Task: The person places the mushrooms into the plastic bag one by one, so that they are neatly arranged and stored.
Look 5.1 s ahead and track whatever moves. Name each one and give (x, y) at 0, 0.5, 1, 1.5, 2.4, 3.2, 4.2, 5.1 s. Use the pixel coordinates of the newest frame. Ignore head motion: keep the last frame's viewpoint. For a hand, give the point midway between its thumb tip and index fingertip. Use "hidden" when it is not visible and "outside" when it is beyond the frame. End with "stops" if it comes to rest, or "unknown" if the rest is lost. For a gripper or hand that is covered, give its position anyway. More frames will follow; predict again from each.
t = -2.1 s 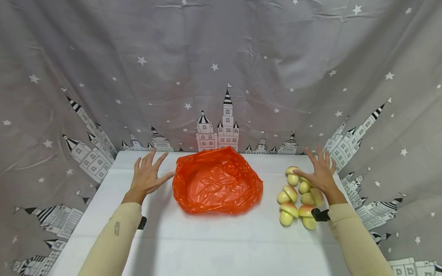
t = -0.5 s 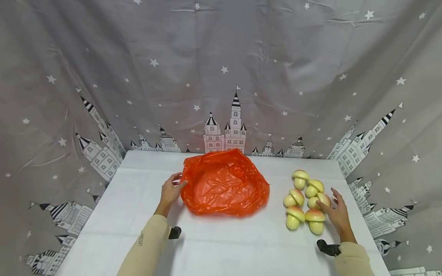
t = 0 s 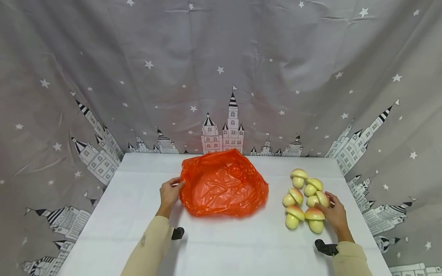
yellow toy mushroom: (318, 200) (319, 199) (321, 198) (322, 192) (302, 182) (274, 174) (246, 168) (223, 171)
right hand: (312, 198) (313, 197) (317, 195) (318, 189) (298, 177) (267, 169) (239, 164) (216, 166)

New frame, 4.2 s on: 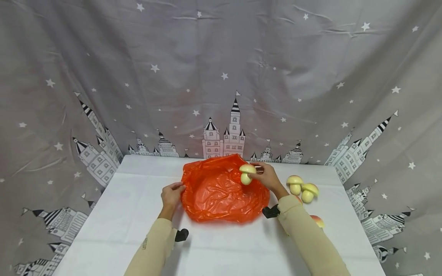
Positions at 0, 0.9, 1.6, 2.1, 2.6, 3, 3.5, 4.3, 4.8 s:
yellow toy mushroom: (247, 173) (224, 175) (210, 178) (207, 178) stops
right hand: (241, 169) (217, 170) (204, 173) (201, 173) (202, 174) (213, 173) (235, 172) (268, 173) (272, 179)

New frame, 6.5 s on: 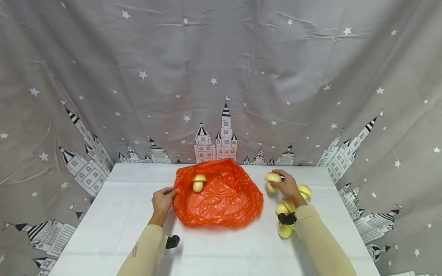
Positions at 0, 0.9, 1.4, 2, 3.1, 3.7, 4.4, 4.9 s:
yellow toy mushroom: (273, 182) (261, 177) (252, 176) (239, 177) (224, 176) (217, 178) (214, 179) (213, 181)
right hand: (263, 176) (253, 172) (244, 171) (232, 172) (217, 172) (211, 173) (207, 176) (207, 177)

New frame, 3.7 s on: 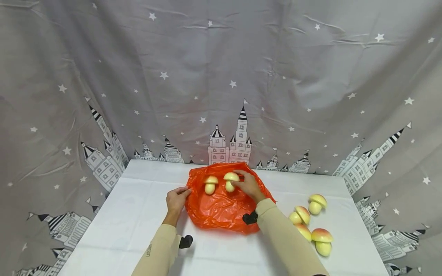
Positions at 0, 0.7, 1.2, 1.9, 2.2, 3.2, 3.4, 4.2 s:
right hand: (224, 176) (220, 178) (219, 179) (220, 179) (222, 179) (251, 183) (259, 185) (284, 196)

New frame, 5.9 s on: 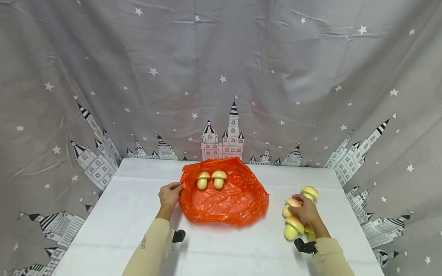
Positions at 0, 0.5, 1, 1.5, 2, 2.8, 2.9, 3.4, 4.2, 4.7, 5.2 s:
yellow toy mushroom: (291, 208) (291, 204) (289, 197) (281, 189) (271, 182) (250, 178) (248, 177) (240, 177) (237, 177) stops
right hand: (282, 202) (283, 198) (280, 190) (273, 183) (263, 176) (243, 173) (241, 172) (233, 172) (229, 171) stops

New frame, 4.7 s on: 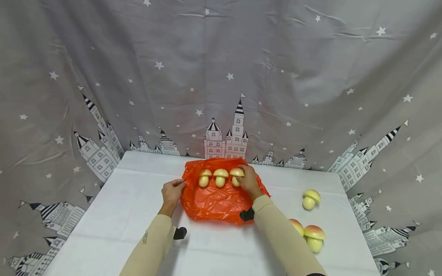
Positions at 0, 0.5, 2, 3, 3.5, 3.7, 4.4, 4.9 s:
right hand: (229, 171) (228, 172) (245, 178) (286, 196) (296, 210) (297, 215) (297, 220) (300, 224)

